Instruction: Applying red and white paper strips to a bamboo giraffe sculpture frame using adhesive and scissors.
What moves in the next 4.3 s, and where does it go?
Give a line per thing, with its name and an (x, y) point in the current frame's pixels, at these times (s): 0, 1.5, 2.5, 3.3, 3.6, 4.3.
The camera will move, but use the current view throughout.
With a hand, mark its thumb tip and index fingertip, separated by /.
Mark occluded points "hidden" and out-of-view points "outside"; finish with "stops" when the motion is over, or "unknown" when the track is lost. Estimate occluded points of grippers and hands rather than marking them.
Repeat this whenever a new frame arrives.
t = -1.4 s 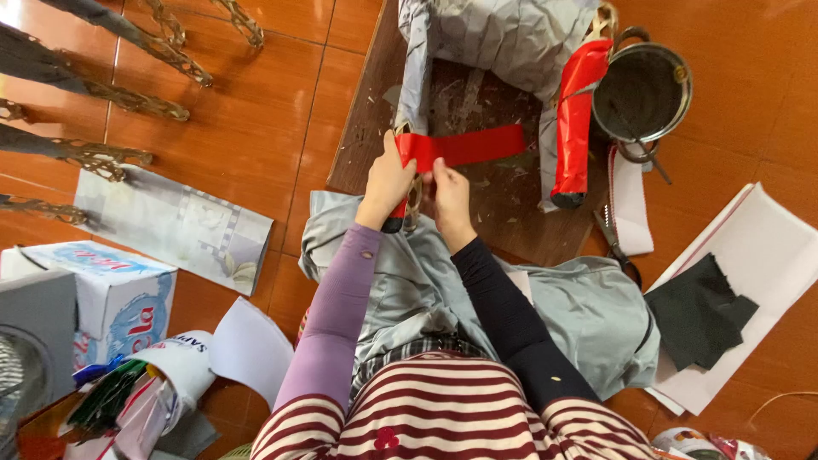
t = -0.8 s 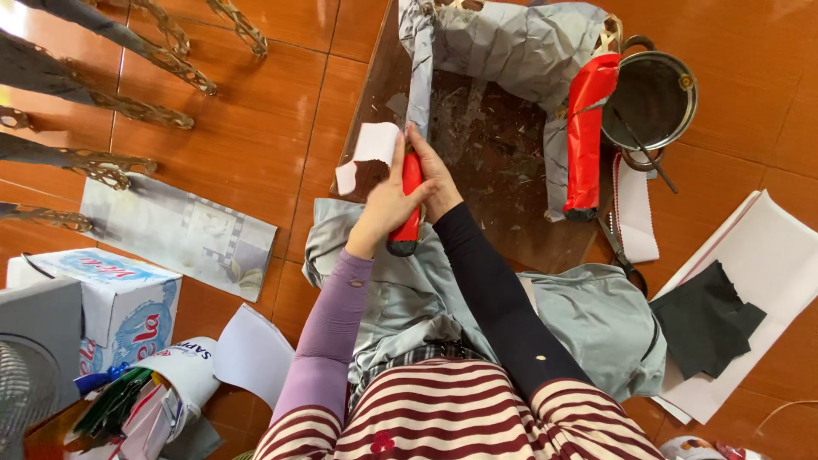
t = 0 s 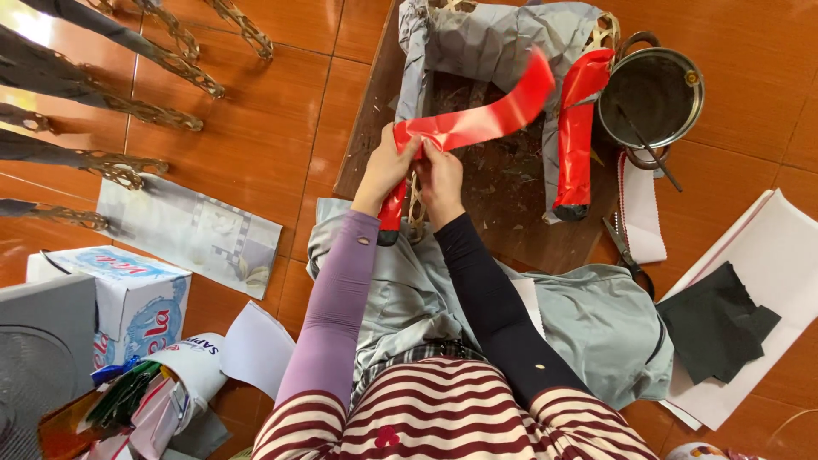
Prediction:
paper-covered bamboo giraffe frame: (498, 45) (500, 38) (512, 47) (488, 46) (486, 57) (503, 74)
red paper strip with white back: (479, 123) (450, 100) (394, 73) (398, 85) (400, 95) (395, 106)
thin glue brush: (651, 149) (651, 149) (651, 149) (610, 151) (596, 174) (399, 143)
left hand: (415, 137)/(388, 115) (420, 119)/(396, 102) (408, 92)/(350, 37) (406, 82)/(402, 72) (396, 85)/(405, 65) (396, 111)/(395, 76)
right hand: (430, 140)/(425, 143) (440, 117)/(431, 121) (414, 82)/(397, 96) (596, 185)/(603, 172) (589, 199)/(587, 191) (445, 166)/(440, 147)

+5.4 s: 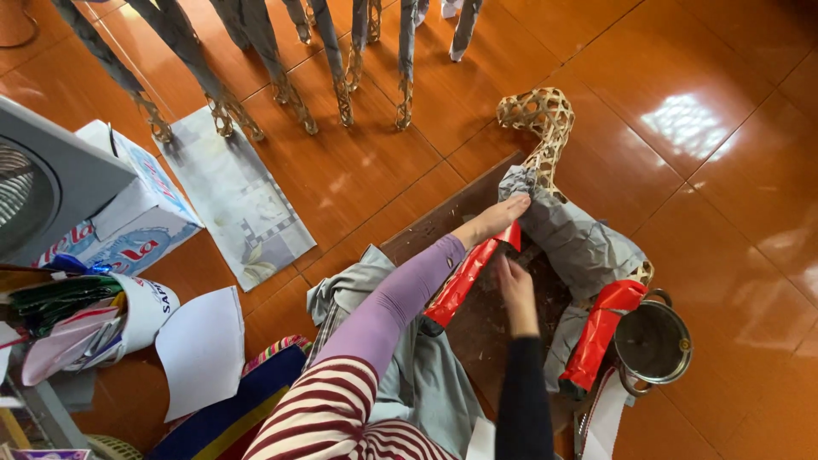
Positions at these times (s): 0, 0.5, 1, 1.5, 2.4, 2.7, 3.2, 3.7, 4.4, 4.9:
paper-covered bamboo giraffe frame: (578, 240) (579, 257) (578, 253) (586, 264) (631, 291) (664, 296) (536, 230) (507, 221) stops
red paper strip with white back: (509, 236) (519, 248) (500, 246) (487, 264) (533, 271) (595, 280) (520, 318) (496, 311) (492, 328) (492, 328)
metal glue pot: (652, 342) (652, 342) (652, 342) (652, 342) (652, 342) (652, 342) (652, 342) (654, 385) (671, 394) (671, 394)
left hand: (528, 200)/(529, 194) (519, 215)/(520, 212) (506, 252)/(493, 238) (496, 295)/(477, 256) (455, 312)/(461, 298) (471, 309)/(488, 306) (493, 339)/(492, 321) (454, 299)/(458, 297) (435, 287)/(416, 260) (422, 297)/(410, 285)
right hand: (501, 257)/(492, 269) (513, 250)/(516, 253) (521, 264)/(518, 262) (513, 240)/(498, 238) (501, 311)/(512, 292) (611, 404)/(588, 342) (629, 420)/(628, 414) (631, 425)/(630, 419) outside/(576, 459) (552, 451)/(575, 458)

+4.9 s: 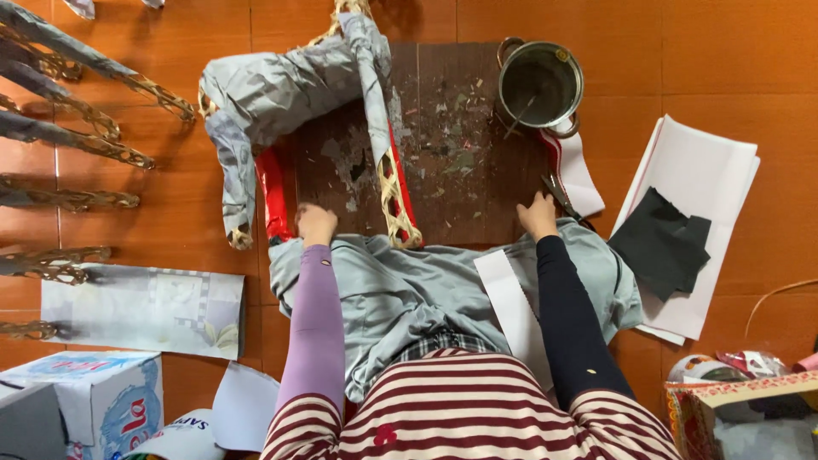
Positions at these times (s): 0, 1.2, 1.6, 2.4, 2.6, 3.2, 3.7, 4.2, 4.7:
paper-covered bamboo giraffe frame: (291, 84) (289, 77) (380, 135) (380, 135) (380, 135) (380, 135) (380, 135) (380, 135) (283, 116)
red paper strip with white back: (400, 179) (395, 162) (392, 164) (392, 164) (392, 164) (392, 164) (392, 164) hidden hidden
black paper piece: hidden (640, 226) (454, 234) (419, 235) (416, 245) (418, 235) (401, 230) (383, 226) (386, 225)
black paper piece: hidden hidden (479, 228) (428, 218) (504, 179) (495, 198) stops
left hand: (328, 217)/(312, 218) (347, 235)/(370, 236) (422, 252)/(428, 250) (411, 246)/(410, 243) (376, 247)/(379, 242) (380, 250)/(388, 238) (365, 241)/(389, 238) (372, 242)/(382, 227) (393, 231)/(393, 222)
right hand: (519, 207)/(539, 192) (614, 227)/(617, 228) (431, 271)/(443, 266) (432, 250)/(446, 246) (521, 200)/(526, 212) (458, 203)/(449, 211) (433, 226)/(432, 194) (406, 231)/(411, 224) (406, 217)/(413, 215)

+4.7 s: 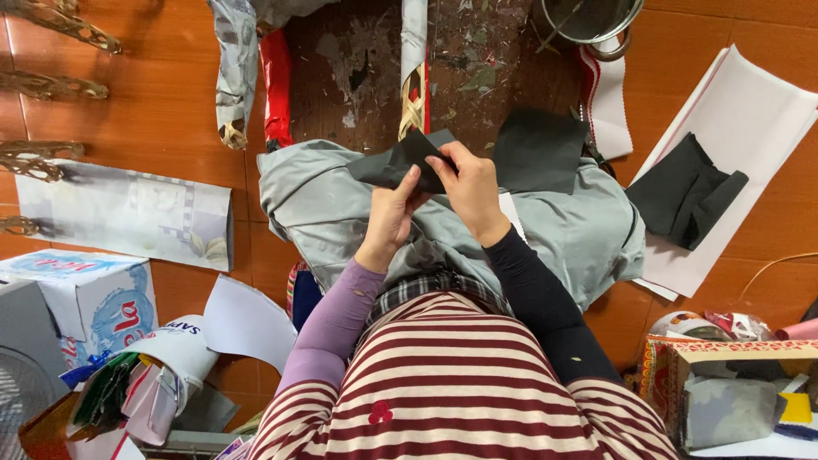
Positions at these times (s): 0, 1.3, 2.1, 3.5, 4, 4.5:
paper-covered bamboo giraffe frame: (294, 8) (297, 5) (299, 7) outside outside outside
red paper strip with white back: hidden hidden hidden (425, 80) (386, 67) (346, 54)
red paper strip with white back: (511, 217) (511, 217) hidden (583, 74) (598, 74) (438, 84)
black paper piece: (406, 162) (443, 144) (419, 173) (411, 158) (402, 155) (388, 140)
left hand: (414, 170)/(413, 158) (438, 136)/(414, 97) (397, 124)/(419, 105) (427, 153)/(412, 115) (421, 148)/(406, 108) (404, 102)/(396, 84)
right hand: (431, 157)/(440, 155) (442, 149)/(432, 134) (372, 96)/(390, 40) (580, 25)/(586, 29) outside (449, 85)/(443, 49)

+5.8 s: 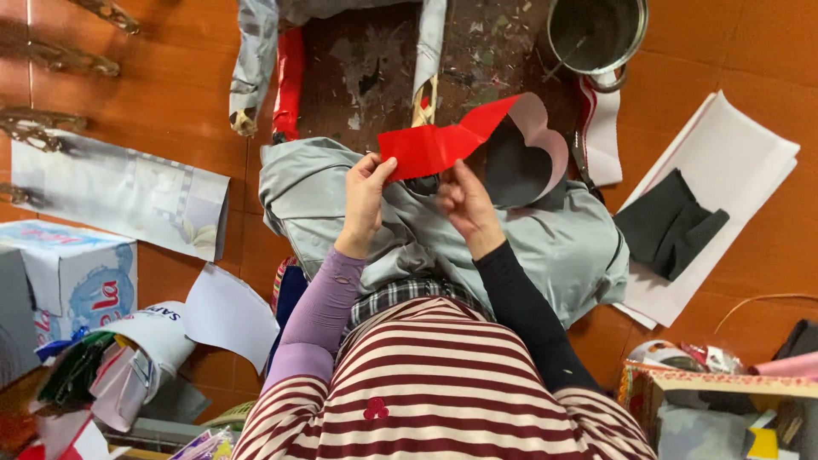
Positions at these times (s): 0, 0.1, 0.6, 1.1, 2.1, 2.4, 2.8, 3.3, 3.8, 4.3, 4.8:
paper-covered bamboo giraffe frame: (332, 6) (332, 6) (332, 6) (343, 27) (358, 4) (366, 4) (351, 4) outside outside outside outside
red paper strip with white back: (467, 134) (474, 140) (479, 149) (482, 154) (497, 169) (373, 140) (489, 47) (470, 135) (478, 111) (378, 92) (490, 116)
left hand: (391, 159)/(394, 165) (391, 157)/(396, 165) (400, 162)/(403, 165) (440, 170)/(422, 142) (425, 165)/(405, 134) (353, 123)/(305, 94) (496, 125)/(534, 87) (440, 158)/(420, 135) (440, 165)/(408, 111) (378, 66)/(335, 26) (432, 101)/(422, 63)
right hand: (463, 160)/(453, 175) (463, 163)/(465, 165) (462, 175)/(465, 174) (458, 176)/(462, 179) (422, 139)/(415, 138) (423, 138)/(417, 134) (434, 153)/(455, 132) (447, 153)/(445, 160) (415, 129)/(409, 133) (418, 128)/(417, 127) (448, 117)/(443, 121)

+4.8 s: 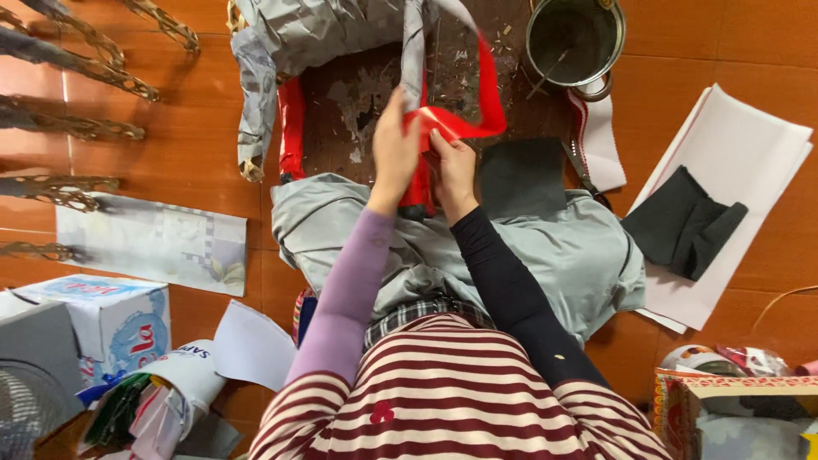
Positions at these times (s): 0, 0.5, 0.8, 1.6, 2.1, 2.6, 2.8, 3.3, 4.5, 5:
paper-covered bamboo giraffe frame: (326, 26) (324, 16) (320, 16) (313, 21) (305, 12) (313, 17) (301, 16) (305, 12) (295, 17) (286, 31)
red paper strip with white back: (476, 121) (471, 113) (370, 124) (478, 68) (447, 103) (373, 100) (358, 55) (435, 69) (378, 53) (392, 99)
black paper piece: (413, 212) (405, 216) (406, 221) (399, 223) (395, 230) (399, 240) (392, 238) (389, 231) (400, 237) (395, 244)
left hand: (415, 116)/(399, 83) (421, 150)/(398, 118) (422, 150)/(394, 111) (401, 91)/(381, 68) (410, 130)/(375, 89) (413, 145)/(364, 91) (361, 52)/(326, 2) (401, 86)/(370, 61) (380, 66)/(341, 25) (386, 63)/(385, 47)
right hand: (435, 128)/(430, 133) (434, 130)/(425, 131) (398, 110)/(391, 120) (427, 108)/(417, 112) (426, 111)/(419, 110) (393, 88)/(382, 85) (390, 94)/(393, 84) (416, 86)/(409, 92) (410, 41)/(391, 48) (556, 145)/(563, 114)

